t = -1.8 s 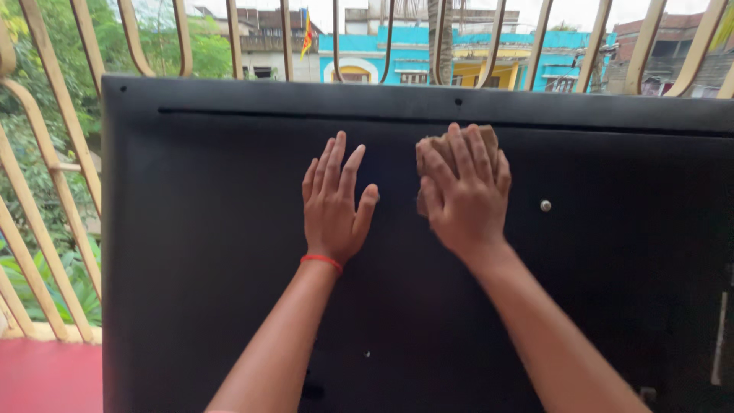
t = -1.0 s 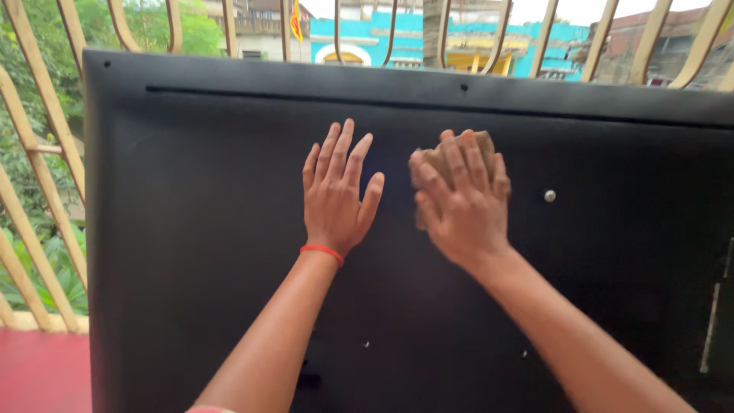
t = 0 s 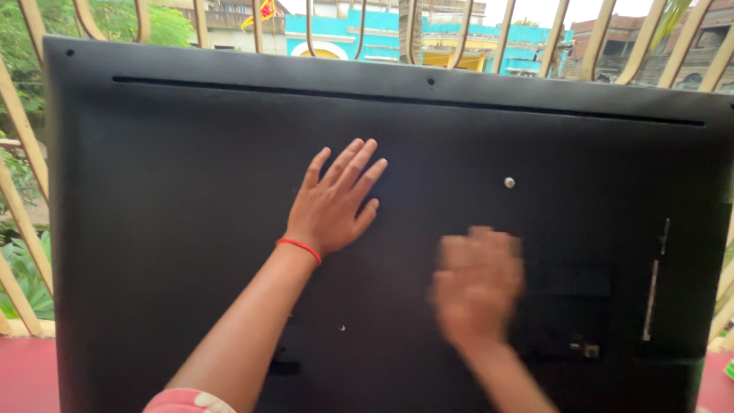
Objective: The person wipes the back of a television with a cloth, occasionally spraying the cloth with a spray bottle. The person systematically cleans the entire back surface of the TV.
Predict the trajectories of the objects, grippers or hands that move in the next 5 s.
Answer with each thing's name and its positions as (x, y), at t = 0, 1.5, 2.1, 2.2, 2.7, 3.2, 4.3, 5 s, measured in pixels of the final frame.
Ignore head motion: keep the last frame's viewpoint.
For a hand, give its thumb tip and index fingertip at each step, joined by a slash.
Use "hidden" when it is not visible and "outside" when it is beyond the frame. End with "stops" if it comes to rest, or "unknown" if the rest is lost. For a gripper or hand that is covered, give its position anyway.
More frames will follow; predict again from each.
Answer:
brown cleaning cloth: (479, 264) (516, 257) (516, 226) (485, 269) (465, 130) (645, 203) (456, 357) (488, 348)
left hand: (374, 202)/(381, 161) (375, 200)/(368, 157) (371, 203)/(364, 158) (371, 202)/(365, 157) (372, 201)/(348, 154) (375, 200)/(351, 155) (367, 202)/(346, 157) (373, 204)/(351, 161)
right hand: (444, 272)/(455, 239) (486, 276)/(482, 245) (475, 240)/(494, 204) (447, 295)/(450, 259) (436, 159)/(418, 125) (599, 197)/(621, 165) (447, 391)/(428, 386) (491, 356)/(474, 355)

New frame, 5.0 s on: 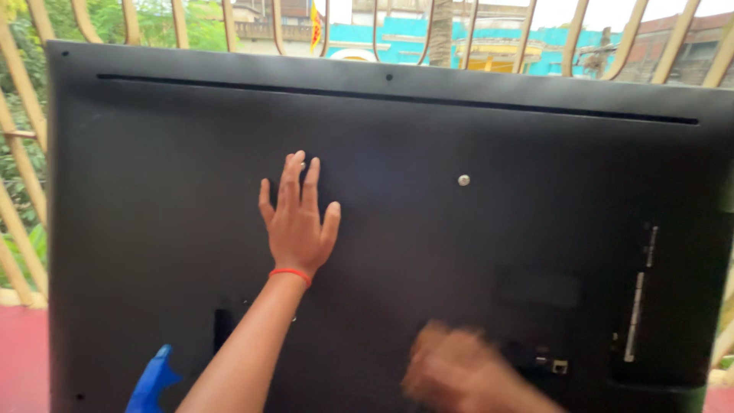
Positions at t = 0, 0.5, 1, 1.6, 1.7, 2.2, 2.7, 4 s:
brown cleaning cloth: (442, 358) (456, 386) (475, 320) (397, 245) (369, 288) (393, 248) (424, 342) (295, 312)
left hand: (334, 204)/(312, 161) (334, 202)/(314, 161) (335, 202)/(314, 160) (338, 207)/(318, 165) (343, 210)/(320, 165) (337, 203)/(324, 173) (315, 214)/(302, 172) (272, 201)/(290, 179)
right hand: (444, 366)/(426, 364) (424, 394)/(403, 395) (446, 356)/(424, 354) (367, 274)/(355, 257) (346, 322)/(335, 304) (379, 278)/(359, 263) (403, 377)/(397, 374) (282, 351)/(264, 331)

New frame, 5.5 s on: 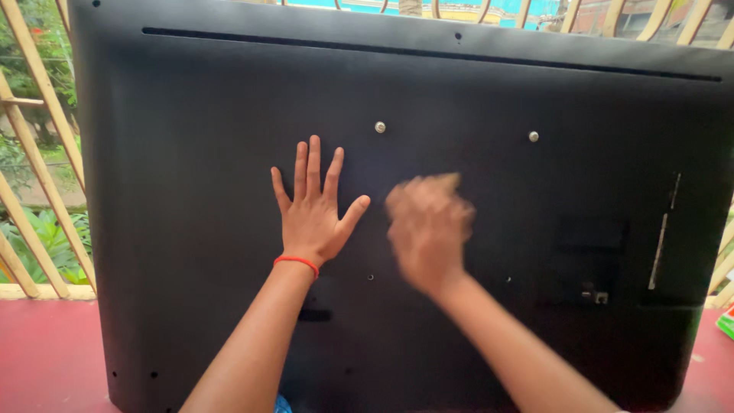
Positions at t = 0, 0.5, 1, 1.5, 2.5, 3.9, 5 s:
brown cleaning cloth: (431, 206) (427, 257) (410, 300) (448, 191) (473, 188) (482, 319) (471, 295)
left hand: (367, 198)/(338, 150) (366, 233)/(341, 189) (362, 235)/(339, 190) (364, 236)/(341, 192) (372, 239)/(349, 194) (370, 245)/(350, 208) (477, 348)/(456, 327)
right hand: (399, 227)/(398, 197) (417, 285)/(397, 274) (392, 340)/(370, 326) (420, 199)/(409, 178) (449, 198)/(440, 178) (470, 319)/(465, 298) (502, 287)/(494, 287)

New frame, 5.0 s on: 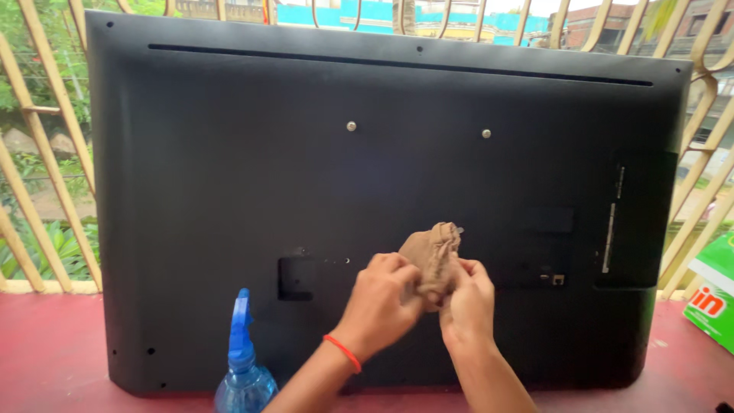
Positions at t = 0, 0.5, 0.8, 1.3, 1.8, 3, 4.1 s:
brown cleaning cloth: (432, 262) (414, 258) (441, 258) (456, 219) (397, 187) (422, 211) (391, 304)
left hand: (432, 297)/(418, 284) (387, 234)/(400, 240) (383, 229)/(398, 242) (421, 224)/(445, 225) (367, 243)/(350, 200) stops
right hand: (459, 258)/(454, 259) (447, 263)/(435, 242) (478, 258)/(468, 252) (447, 230)/(468, 200) (380, 224)/(399, 177) (388, 240)/(389, 209) (371, 346)/(367, 332)

